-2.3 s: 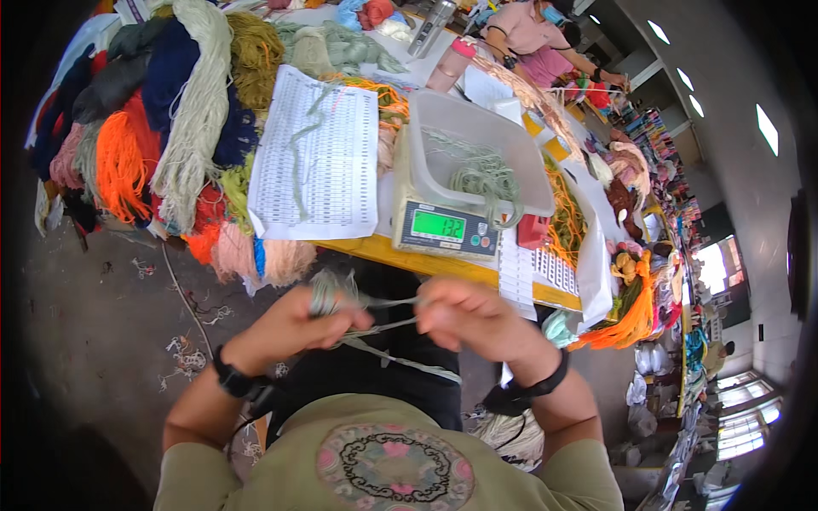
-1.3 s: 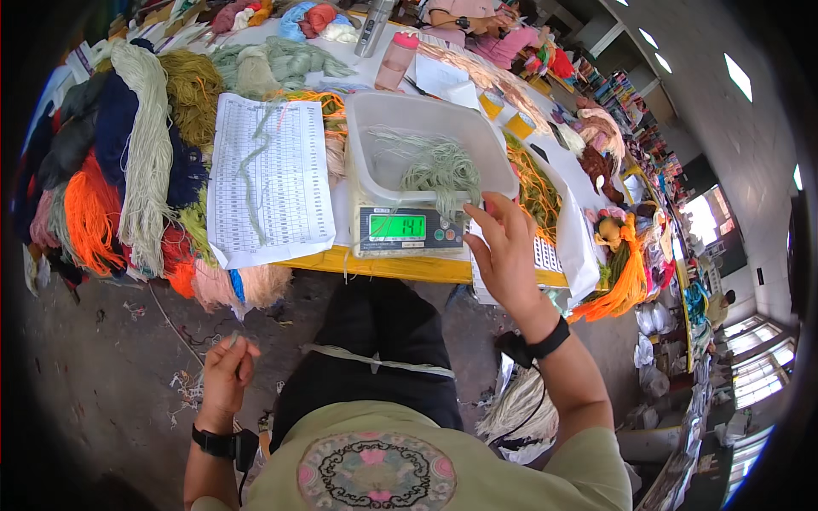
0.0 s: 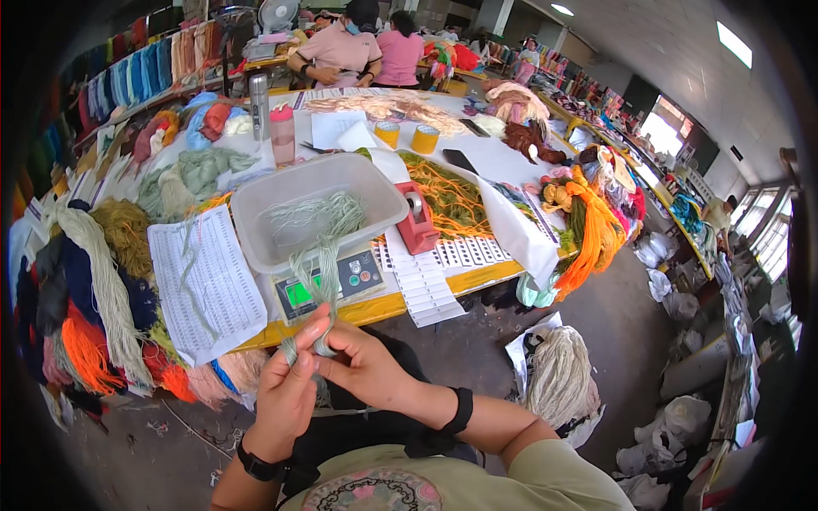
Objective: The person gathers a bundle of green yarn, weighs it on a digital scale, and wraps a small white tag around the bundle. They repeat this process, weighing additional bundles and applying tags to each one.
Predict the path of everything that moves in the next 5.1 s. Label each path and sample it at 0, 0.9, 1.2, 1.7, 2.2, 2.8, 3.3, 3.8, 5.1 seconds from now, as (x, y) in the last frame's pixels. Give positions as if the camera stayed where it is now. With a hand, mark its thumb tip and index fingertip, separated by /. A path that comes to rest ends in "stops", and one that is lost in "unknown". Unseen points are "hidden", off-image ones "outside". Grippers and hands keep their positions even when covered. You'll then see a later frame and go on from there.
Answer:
small green yarn bundle: (327, 243) (316, 259) (361, 294) (367, 391) (407, 397) (413, 388) (401, 385) (364, 387) (332, 393)
small green yarn bundle: (289, 350) (282, 344) (288, 366) (297, 398) (378, 345) (378, 340) (330, 364) (297, 401) (123, 377)
small white tag: hidden hidden hidden hidden (439, 315) (434, 316) (375, 344) hidden (240, 400)
left hand: (308, 355)/(326, 323) (296, 340)/(316, 332) (168, 357)/(177, 356) (372, 385)/(379, 357) (414, 353)/(419, 331) (414, 343)/(414, 319) (380, 366)/(373, 312) (355, 379)/(348, 370) (156, 380)/(179, 380)
right hand: (313, 365)/(306, 347) (333, 343)/(324, 334) (432, 392)/(433, 388) (399, 392)/(401, 385) (437, 320)/(432, 309) (432, 321)/(435, 313) (376, 345)/(372, 337) (360, 374)/(356, 354) (496, 338)/(495, 345)

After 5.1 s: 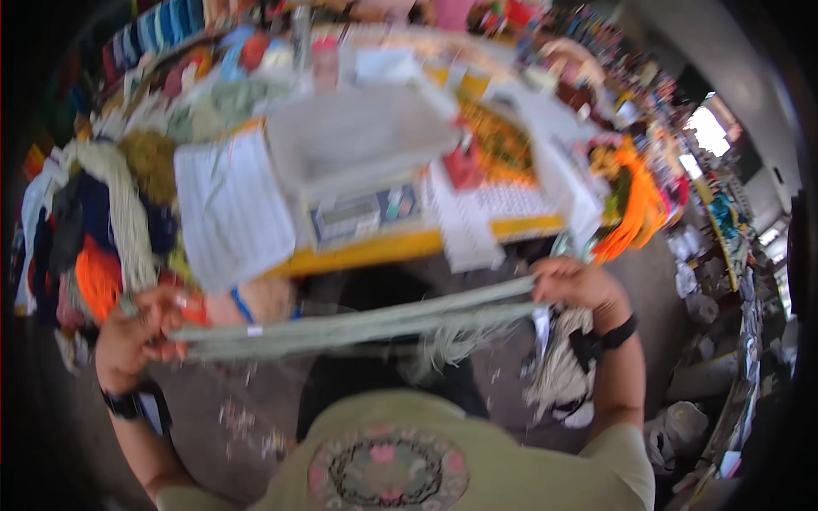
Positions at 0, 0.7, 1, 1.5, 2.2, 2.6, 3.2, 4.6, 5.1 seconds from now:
small green yarn bundle: (358, 327) (364, 342) (380, 311) (368, 346) (372, 340) stops
small green yarn bundle: (128, 307) (115, 339) (118, 306) (127, 335) (322, 340) (361, 140) (352, 52) (351, 152) (351, 152)
cream yarn skein: (204, 121) (204, 121) (204, 121) (204, 121) (204, 121) (204, 121) (204, 121) (217, 129) (140, 38)
small white tag: (254, 331) (213, 371) (219, 320) (362, 353) (381, 350) (390, 348) stops
left hand: (163, 307)/(190, 308) (150, 362)/(174, 358) (163, 292)/(172, 305) (140, 304)/(151, 297) (345, 356)/(355, 310) (334, 322)/(341, 314) (307, 343)/(312, 344) (196, 125)/(193, 120) unknown
right hand: (536, 289)/(532, 297) (541, 243)/(537, 258) (555, 231)/(541, 243) (544, 309)/(550, 301) (321, 352)/(326, 347) outside outside (393, 239)/(391, 223) (380, 231)/(377, 216)

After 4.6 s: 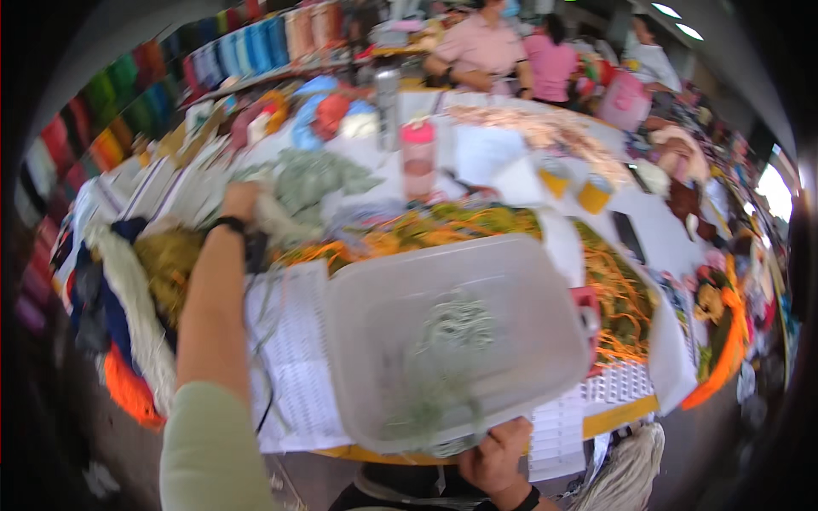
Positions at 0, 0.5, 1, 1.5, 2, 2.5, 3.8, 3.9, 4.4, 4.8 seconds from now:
cream yarn skein: (275, 217) (124, 141) hidden (128, 356) stops
knotted green yarn skein: (256, 181) (256, 181) (256, 181) (256, 181) (243, 211) (205, 140) (84, 258) (91, 266) stops
large green yarn skein: (317, 176) (317, 176) (317, 176) (317, 176) (317, 176) (317, 176) (317, 176) (317, 176) (282, 189) (274, 183)
left hand: (252, 204)/(249, 196) (79, 104)/(84, 100) unknown
right hand: (469, 439)/(471, 434) (456, 429)/(456, 422) (478, 425)/(484, 416) (477, 431)/(479, 425) (474, 448)/(466, 431) (477, 437)/(473, 427) (478, 427)/(480, 420) (477, 428)/(477, 420) (472, 442)/(468, 427) (475, 441)/(469, 427)

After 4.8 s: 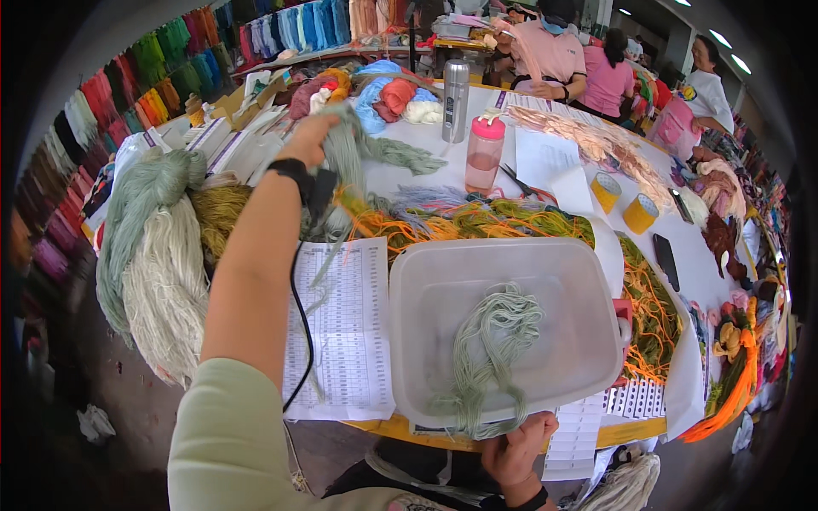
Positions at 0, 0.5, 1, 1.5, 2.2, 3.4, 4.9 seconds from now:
large green yarn skein: (343, 153) (243, 71) (53, 329) (97, 457) (303, 490) (308, 489) outside
right hand: (502, 432)/(502, 417) (500, 421)/(504, 414) (500, 410)/(504, 404) outside/(248, 490) unknown

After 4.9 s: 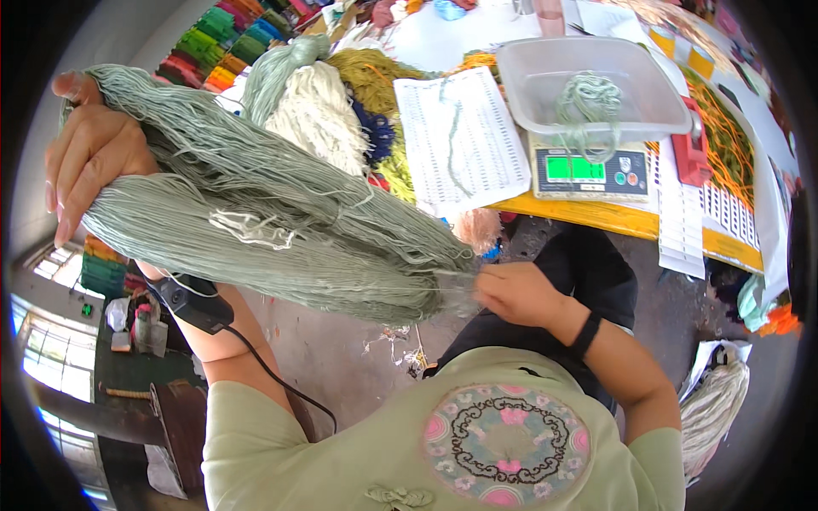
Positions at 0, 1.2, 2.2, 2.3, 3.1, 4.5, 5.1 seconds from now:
small green yarn bundle: (589, 109) (589, 109) (589, 109) (589, 109) (589, 109) (592, 107) (610, 244)
large green yarn skein: (262, 211) (377, 239) (443, 231) (443, 231) (451, 311) (441, 276) (526, 256)
left hand: (61, 147)/(74, 80) (403, 259)/(446, 195) (486, 226)/(498, 186) (483, 226)/(497, 188) (423, 328)/(424, 328) (487, 290)/(496, 300) (585, 271)/(608, 271)
right hand: (476, 302)/(481, 293) (508, 250)/(508, 233) (511, 223)/(508, 222) (509, 222)/(505, 226) unknown

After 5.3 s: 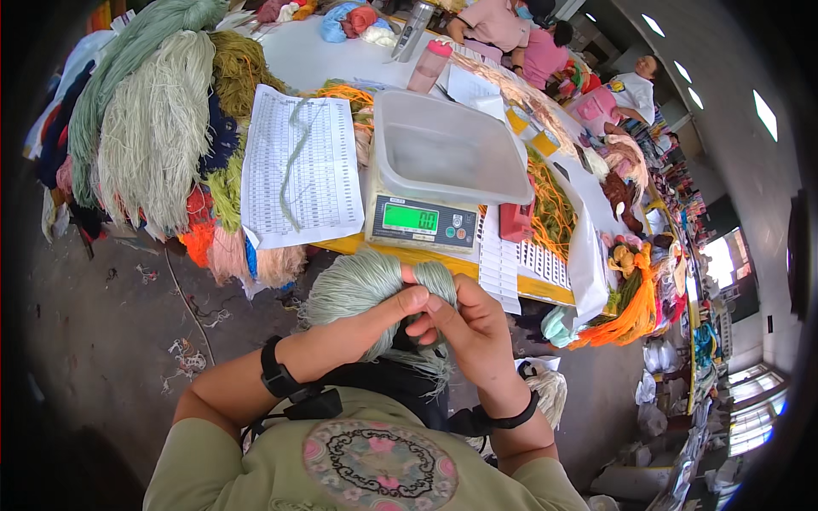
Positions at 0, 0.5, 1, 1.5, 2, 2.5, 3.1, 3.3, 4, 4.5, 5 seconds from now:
small green yarn bundle: (435, 287) (448, 309) (518, 349) (502, 343) (437, 341) (432, 333) (430, 348) (419, 338) (413, 325) (413, 335) (415, 329)
large green yarn skein: (355, 291) (341, 288) (141, 284) (213, 299) (361, 326) (359, 323) (362, 317) (364, 314) (343, 324) (355, 304) (341, 301)
small white tag: hidden hidden hidden hidden hidden (477, 283) (440, 324) (417, 319) (414, 316) (409, 317) (404, 317)
left hand: (423, 292)/(436, 298) (373, 269)/(392, 284) (67, 203)/(71, 197) (248, 306)/(276, 307) (411, 354)/(433, 319) (406, 347)/(424, 322) (411, 341)/(419, 291) (415, 337)/(424, 277) (402, 331)/(411, 316) (396, 330)/(394, 339) (393, 319)/(395, 311)
right hand: (432, 299)/(418, 289) (486, 286)/(476, 285) (596, 356)/(597, 358) (458, 353)/(460, 352) (479, 316)/(479, 307) (479, 286)/(483, 275) (444, 321)/(447, 317) (417, 316)/(414, 314) (413, 322)/(419, 298) (411, 348)/(411, 329) (400, 331)/(411, 299)

